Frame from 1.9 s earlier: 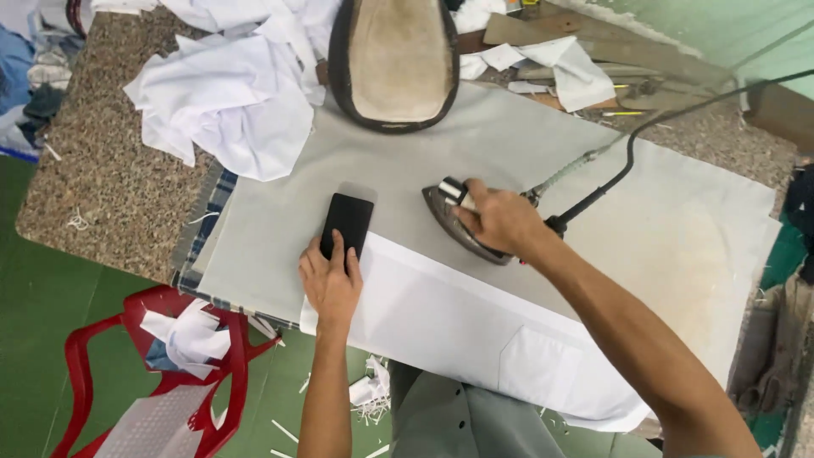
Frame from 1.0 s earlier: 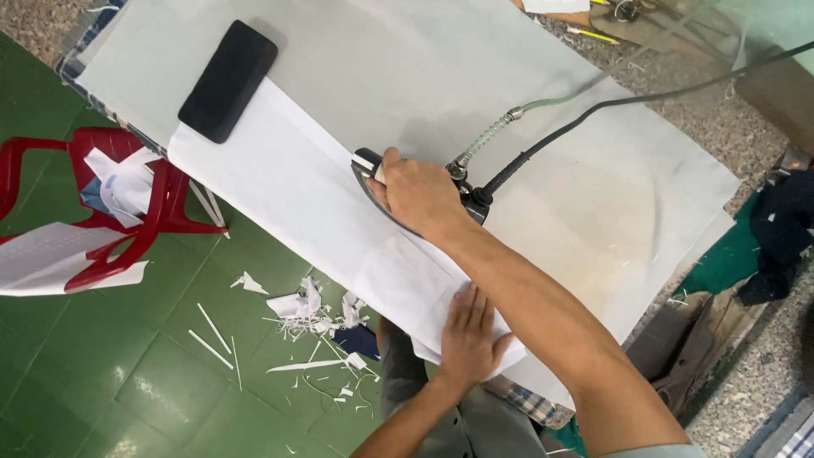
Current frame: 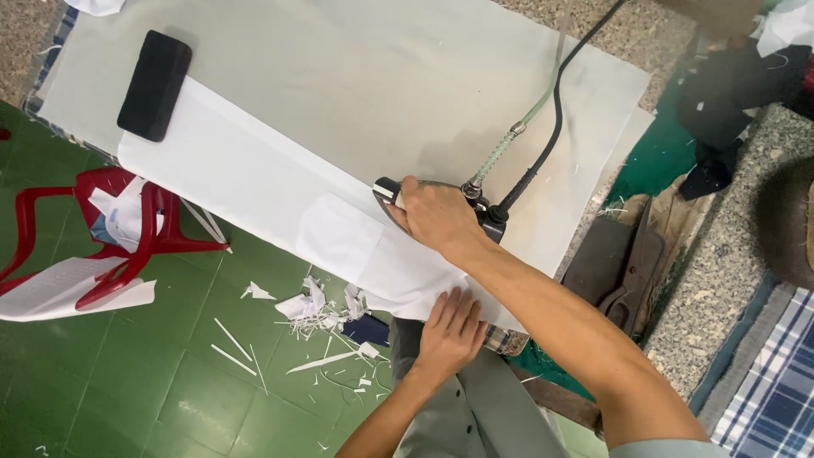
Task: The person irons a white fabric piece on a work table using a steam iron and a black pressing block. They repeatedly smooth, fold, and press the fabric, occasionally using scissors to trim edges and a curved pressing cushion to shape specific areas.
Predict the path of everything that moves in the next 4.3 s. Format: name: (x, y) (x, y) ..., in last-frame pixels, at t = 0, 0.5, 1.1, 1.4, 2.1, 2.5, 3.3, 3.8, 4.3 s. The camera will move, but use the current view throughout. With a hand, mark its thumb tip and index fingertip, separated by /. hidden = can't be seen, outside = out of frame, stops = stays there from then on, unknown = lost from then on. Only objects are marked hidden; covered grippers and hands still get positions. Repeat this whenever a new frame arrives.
steam iron: (435, 212) (449, 220) (455, 216) (455, 219) (524, 192) (545, 150) (550, 155) stops
black pressing block: (154, 85) (154, 85) (155, 82) (177, 89) (440, 233) (455, 242) (413, 117) stops
large tailor's scissors: (628, 274) (628, 274) (628, 274) (628, 274) (628, 274) (628, 274) (622, 287) (525, 388) (472, 351)
left hand: (488, 323)/(481, 302) (456, 348)/(456, 329) (199, 101)/(145, 65) (203, 95)/(175, 54) (442, 259)/(467, 244) (460, 267)/(483, 250) (454, 286)/(449, 283) (454, 305)/(454, 304) (442, 301)/(443, 299)
right hand: (396, 210)/(415, 205) (398, 215)/(431, 207) (402, 222)/(427, 201) (397, 220)/(428, 209) (502, 166)/(538, 158) (554, 178)/(566, 148) (594, 328)/(623, 313) (512, 421)/(509, 429) (466, 378)/(450, 370)

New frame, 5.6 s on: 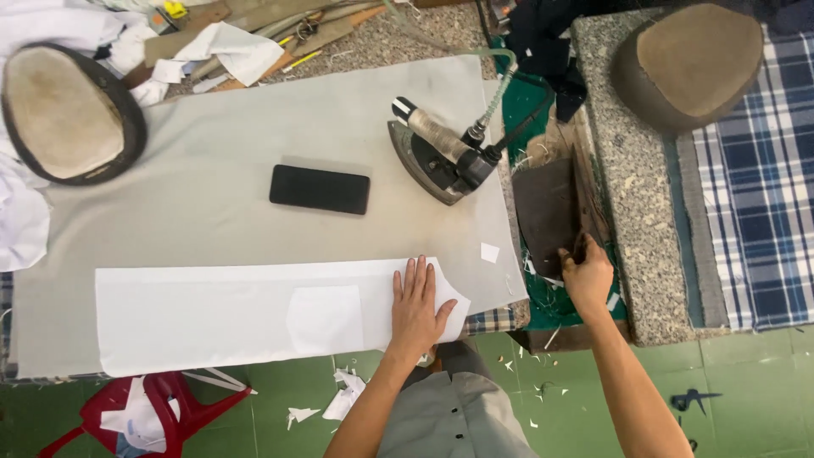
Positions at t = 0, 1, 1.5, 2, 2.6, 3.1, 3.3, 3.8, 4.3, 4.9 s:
white fabric piece with pocket: (277, 314) (277, 314) (277, 314) (273, 315) (233, 381) (193, 396) (216, 408) (212, 307) (253, 268) (249, 268)
curved pressing cushion with cream top: (71, 114) (56, 110) (58, 105) (165, 218) (240, 283) (237, 296) (237, 296) hidden hidden hidden
left hand: (456, 299)/(433, 267) (51, 165)/(61, 165) (52, 119)/(59, 132) (123, 239)/(134, 224) (204, 317)/(218, 297) (241, 422)/(237, 405) (219, 417)/(227, 410) (204, 343)/(214, 339) (184, 337)/(194, 330) (205, 339)/(204, 347)
right hand: (565, 249)/(588, 235) (283, 297)/(281, 280) (317, 220)/(325, 218) (350, 294)/(359, 280) (318, 414)/(326, 408) (254, 443)/(267, 437) (303, 443)/(308, 419) (109, 157)/(79, 147) (314, 300)/(332, 302) (284, 320)/(330, 307)

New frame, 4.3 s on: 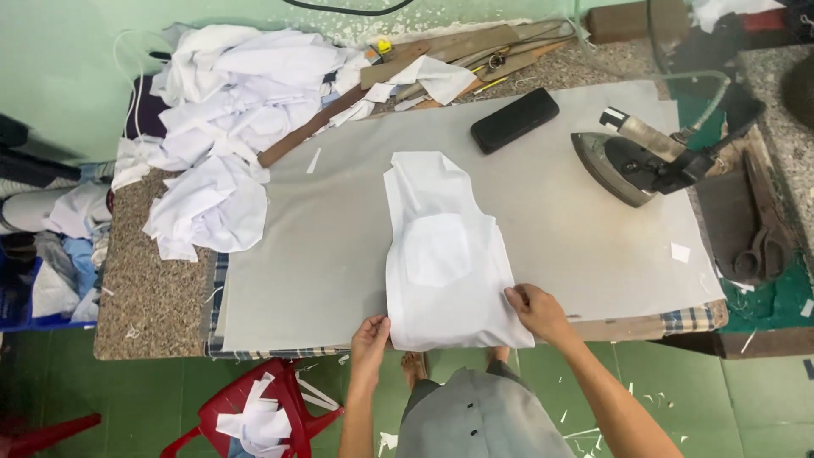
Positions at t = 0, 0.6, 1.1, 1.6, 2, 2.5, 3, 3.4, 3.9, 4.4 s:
steam iron: (632, 159) (632, 159) (632, 159) (632, 159) (632, 159) (635, 157) (633, 168) (609, 254) (447, 300) (438, 291)
black pressing block: (514, 121) (514, 121) (514, 121) (514, 121) (514, 121) (525, 118) (441, 241) (357, 292) (302, 290) (305, 289)
left hand: (387, 320)/(387, 316) (399, 325)/(396, 333) (393, 336)/(391, 338) (439, 292)/(421, 261) (512, 198)/(488, 166) (522, 146)/(508, 118) (446, 274)/(427, 247) (373, 309)/(353, 293) (322, 294)/(300, 286) (326, 296)/(305, 286)
right hand: (508, 291)/(513, 298) (500, 302)/(521, 300) (554, 321)/(562, 304) (465, 297)/(473, 270) (626, 259)/(641, 241) (645, 195)/(674, 144) (620, 143)/(636, 148) (596, 232)/(604, 226) (411, 310)/(423, 283) (401, 304)/(415, 288)

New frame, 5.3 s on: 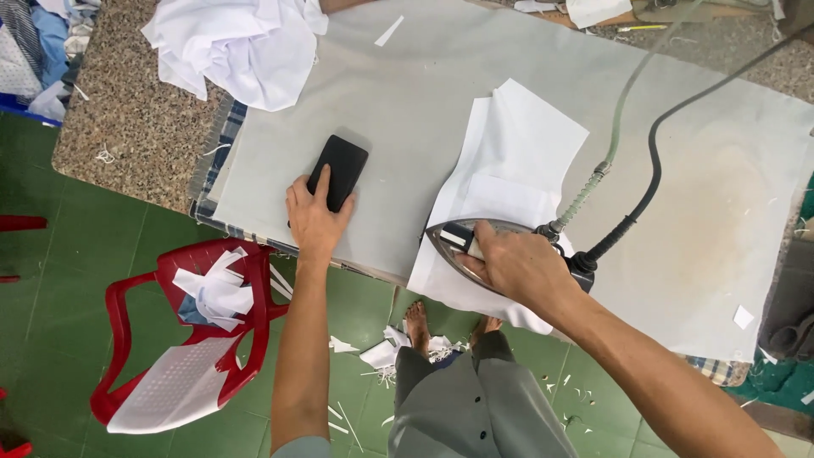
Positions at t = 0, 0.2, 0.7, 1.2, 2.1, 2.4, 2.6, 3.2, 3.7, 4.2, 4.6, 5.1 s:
steam iron: (502, 258) (503, 256) (517, 257) (527, 261) (564, 274) (572, 278) (581, 284) (667, 271) (678, 269) (688, 268) stops
black pressing block: (333, 178) (332, 182) (338, 205) (337, 204) (347, 212) (359, 216) (433, 222) (511, 262) (514, 262) (511, 260) (508, 259) (361, 200)
left hand: (351, 194)/(329, 167) (352, 197)/(329, 170) (355, 220)/(331, 196) (355, 221)/(330, 195) (363, 228)/(339, 202) (374, 234)/(350, 207) (436, 250)/(429, 210) (512, 290)/(526, 258) (516, 293)/(529, 258) (518, 291)/(527, 257) (511, 286)/(525, 257) (372, 220)/(364, 186)
right hand: (465, 260)/(486, 245) (467, 261)/(487, 246) (483, 268)/(500, 250) (491, 275)/(508, 253) (536, 295)/(545, 273) (544, 300)/(555, 277) (555, 307)/(566, 284) (675, 255)/(708, 254) (643, 306)/(681, 281) (655, 289)/(693, 277) (654, 289)/(694, 280) (667, 288)/(700, 280)

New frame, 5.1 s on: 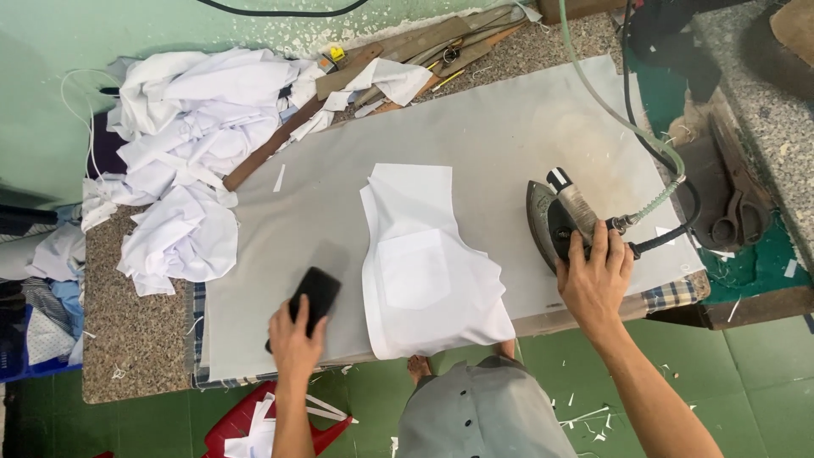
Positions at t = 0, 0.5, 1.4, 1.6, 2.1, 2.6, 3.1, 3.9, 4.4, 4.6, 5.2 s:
steam iron: (572, 226) (572, 226) (572, 226) (572, 226) (572, 226) (572, 226) (569, 225) (581, 273) (518, 302) (462, 306) (437, 279)
black pressing block: (305, 308) (280, 310) (280, 310) (280, 310) (280, 310) (280, 310) (286, 317) (429, 311) (390, 446) (416, 419) (439, 348)
left hand: (323, 318)/(304, 296) (367, 330)/(351, 317) (380, 348)/(371, 333) (358, 290)/(356, 290) (363, 269)/(359, 275) (416, 288)/(398, 261) (310, 312)/(290, 291) (458, 316)/(449, 286) (360, 449)/(381, 405) (396, 420)/(427, 392) (460, 355)/(440, 334)
right hand: (562, 253)/(578, 234) (498, 304)/(515, 282) (518, 323)/(528, 308) (514, 292)/(525, 279) (436, 208)/(453, 189) (472, 252)/(477, 231) (583, 257)/(593, 227) (567, 263)/(582, 245) (494, 301)/(508, 276) (428, 302)/(448, 285) (403, 278)/(429, 263)

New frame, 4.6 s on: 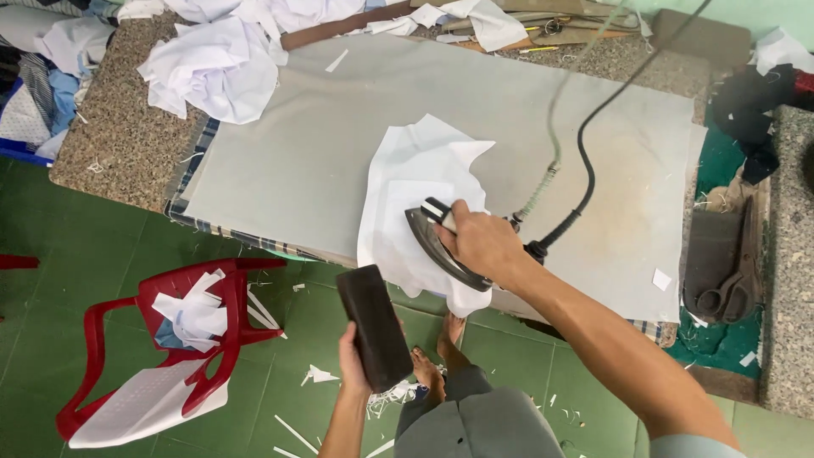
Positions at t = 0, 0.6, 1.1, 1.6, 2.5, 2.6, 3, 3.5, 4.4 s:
steam iron: (464, 247) (450, 216) (453, 196) (455, 181) (558, 171) (580, 176) (606, 184) (612, 180) (612, 180)
black pressing block: (374, 327) (424, 274) (429, 265) (431, 258) (456, 181) (455, 166) (462, 141) (332, 112) (279, 124)
left hand: (354, 322)/(391, 313) (436, 295)/(428, 267) (440, 289)/(433, 256) (442, 284)/(433, 252) (464, 193)/(445, 169) (463, 178)/(444, 153) (471, 162)/(459, 135) (342, 124)/(325, 97) (423, 141)/(415, 138)
right hand: (437, 227)/(461, 222) (420, 199)/(450, 198) (420, 172)/(450, 174) (421, 164)/(448, 161) (532, 145)/(553, 149) (561, 149)/(583, 154) (593, 218)/(632, 192) (620, 225)/(637, 193) (486, 274)/(489, 271)

